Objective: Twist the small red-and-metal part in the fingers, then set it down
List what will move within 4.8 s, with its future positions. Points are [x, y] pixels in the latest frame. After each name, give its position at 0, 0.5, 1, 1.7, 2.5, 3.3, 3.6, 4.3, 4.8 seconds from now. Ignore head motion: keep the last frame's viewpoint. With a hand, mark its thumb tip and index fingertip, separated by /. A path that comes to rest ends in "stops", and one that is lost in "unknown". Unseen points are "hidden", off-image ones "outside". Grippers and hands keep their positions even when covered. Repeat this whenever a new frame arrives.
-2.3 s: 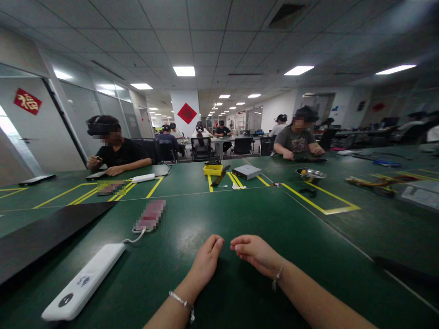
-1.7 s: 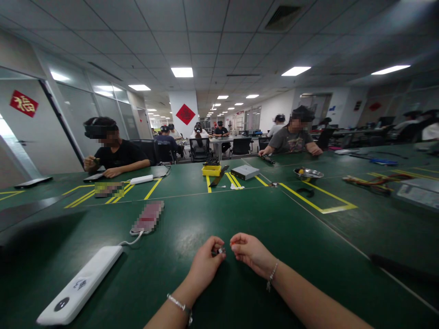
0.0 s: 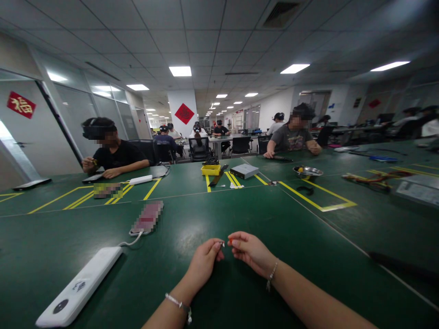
small metal connector: [222, 244] [225, 248] [223, 248] [222, 249] [241, 230] hidden hidden [322, 226] hidden
small red cap: [230, 242] [226, 242] [224, 243] [222, 245] [242, 228] hidden hidden [321, 226] [321, 226]
left hand: [221, 243]/[225, 247] [225, 245]/[231, 250] [225, 246]/[230, 251] [222, 246]/[229, 251] [225, 245]/[231, 246] [218, 241]/[221, 241] [216, 242]/[217, 238] [222, 248]/[222, 235] [224, 250]/[225, 241]
right hand: [232, 242]/[231, 239] [226, 243]/[226, 239] [228, 244]/[223, 242] [227, 254]/[218, 246] [242, 233]/[239, 227] [315, 224]/[321, 228] [312, 220]/[321, 217] [259, 224]/[256, 222] [317, 220]/[322, 221]

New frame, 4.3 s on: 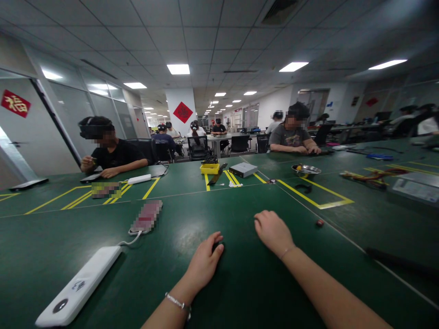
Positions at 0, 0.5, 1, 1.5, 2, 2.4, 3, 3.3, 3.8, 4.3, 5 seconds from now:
small metal connector: [320, 223] hidden hidden hidden hidden [227, 250] [223, 247] [220, 246] stops
small red cap: [320, 222] [320, 222] [320, 222] [320, 222] [320, 222] [320, 222] [291, 225] [274, 227] [241, 231] hidden hidden
left hand: [221, 246]/[221, 233] [223, 248]/[224, 239] [224, 248]/[225, 241] [224, 249]/[225, 242] [225, 250]/[226, 242] [225, 246]/[229, 248] [223, 242]/[225, 245] [220, 240]/[223, 243] [224, 245]/[224, 241] [227, 251]/[220, 246] [224, 247]/[221, 247]
right hand: [257, 222]/[254, 220] [315, 218]/[320, 219] [315, 220]/[316, 226] [316, 220]/[319, 223] [259, 224]/[258, 225] [227, 251]/[225, 241] [316, 224]/[311, 224] [302, 221]/[297, 220] [240, 226]/[240, 234] [234, 235]/[234, 237] [233, 237]/[232, 240]

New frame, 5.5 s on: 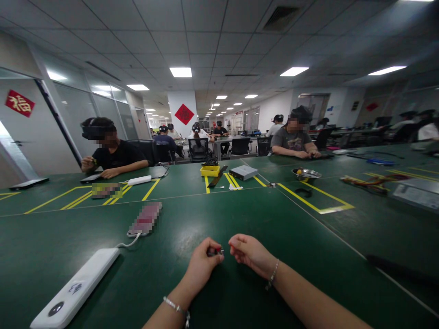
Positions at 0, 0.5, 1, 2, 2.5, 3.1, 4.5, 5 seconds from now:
small metal connector: [219, 252] [221, 247] [218, 246] hidden hidden [314, 230] hidden [223, 250]
small red cap: hidden [226, 245] [222, 244] hidden hidden [312, 229] stops
left hand: [223, 257]/[220, 251] [222, 251]/[223, 248] [219, 250]/[220, 250] [213, 250]/[211, 235] [214, 252]/[214, 239] [219, 258]/[220, 242] [221, 259]/[222, 246] [222, 254]/[224, 251]
right hand: [231, 240]/[232, 245] [227, 247]/[227, 243] [225, 242]/[219, 244] [303, 217]/[300, 216] [310, 220]/[309, 217] [228, 255]/[221, 240] [274, 222]/[272, 224] [231, 246]/[228, 239]

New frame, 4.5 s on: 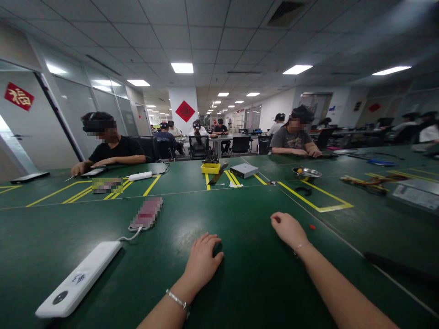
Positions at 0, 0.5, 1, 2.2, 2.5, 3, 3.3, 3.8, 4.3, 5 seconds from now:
small metal connector: hidden [223, 245] [217, 242] [221, 241] [221, 241] [222, 242] [222, 245] [220, 245] [222, 245] [318, 226]
small red cap: [312, 227] [312, 227] hidden hidden [229, 240] [228, 241] [226, 242] [224, 242] [224, 243] [278, 233]
left hand: [220, 254]/[221, 242] [222, 249]/[224, 247] [218, 244]/[222, 240] [219, 241]/[221, 251] [218, 240]/[222, 251] [219, 250]/[221, 245] [219, 251]/[221, 243] [217, 248]/[217, 246] [220, 248]/[222, 243] [214, 251]/[213, 240]
right hand: [273, 219]/[271, 222] [231, 241]/[228, 235] [306, 227]/[302, 227] [230, 241]/[231, 239] [231, 235]/[228, 243] [228, 241]/[227, 242] [226, 241]/[227, 243] [227, 236]/[222, 247] [222, 242]/[221, 243] [321, 223]/[318, 225]

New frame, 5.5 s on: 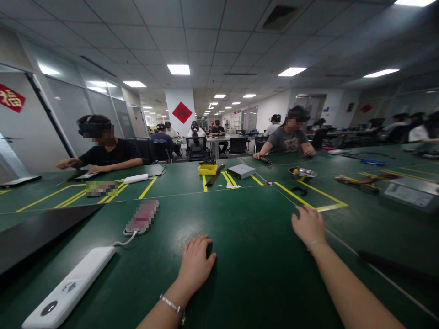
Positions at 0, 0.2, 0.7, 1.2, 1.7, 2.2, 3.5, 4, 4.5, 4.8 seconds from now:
small metal connector: [315, 226] [315, 227] [315, 227] hidden hidden hidden [211, 246] [214, 247] stops
small red cap: [304, 227] [314, 225] [314, 225] [314, 225] [314, 225] [314, 225] hidden hidden [232, 239] hidden
right hand: [296, 215]/[297, 208] [254, 224]/[252, 215] [223, 263]/[215, 245] [310, 221]/[318, 221] [311, 223]/[309, 225] [261, 221]/[256, 217] [297, 225]/[293, 226] [235, 236]/[234, 236] [232, 246]/[233, 239] [229, 236]/[228, 242]

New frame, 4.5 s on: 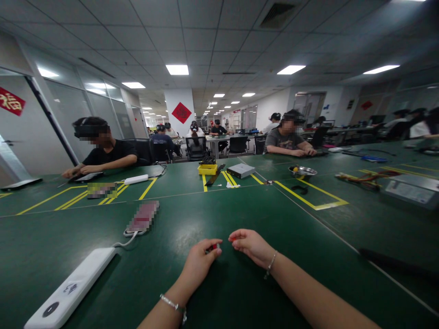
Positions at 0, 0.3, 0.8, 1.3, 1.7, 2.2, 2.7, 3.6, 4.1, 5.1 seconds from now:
small metal connector: [217, 247] [215, 247] [213, 248] [217, 244] [213, 246] [218, 245] [215, 242] [311, 217] [312, 219] [314, 223]
small red cap: [231, 239] hidden hidden hidden [227, 246] [221, 243] [218, 240] hidden hidden hidden
left hand: [219, 250]/[222, 243] [217, 245]/[222, 241] [217, 251]/[219, 244] [215, 241]/[219, 251] [216, 250]/[218, 245] [220, 248]/[221, 246] [216, 245]/[217, 244] [211, 246]/[214, 242] [212, 246]/[214, 242] [218, 257]/[222, 243]
right hand: [232, 246]/[233, 239] [229, 236]/[228, 241] [228, 244]/[226, 244] [227, 249]/[225, 247] [227, 248]/[226, 242] [223, 244]/[223, 241] [221, 239]/[215, 238] [313, 216]/[312, 217] [310, 216]/[310, 216] [317, 224]/[313, 215]

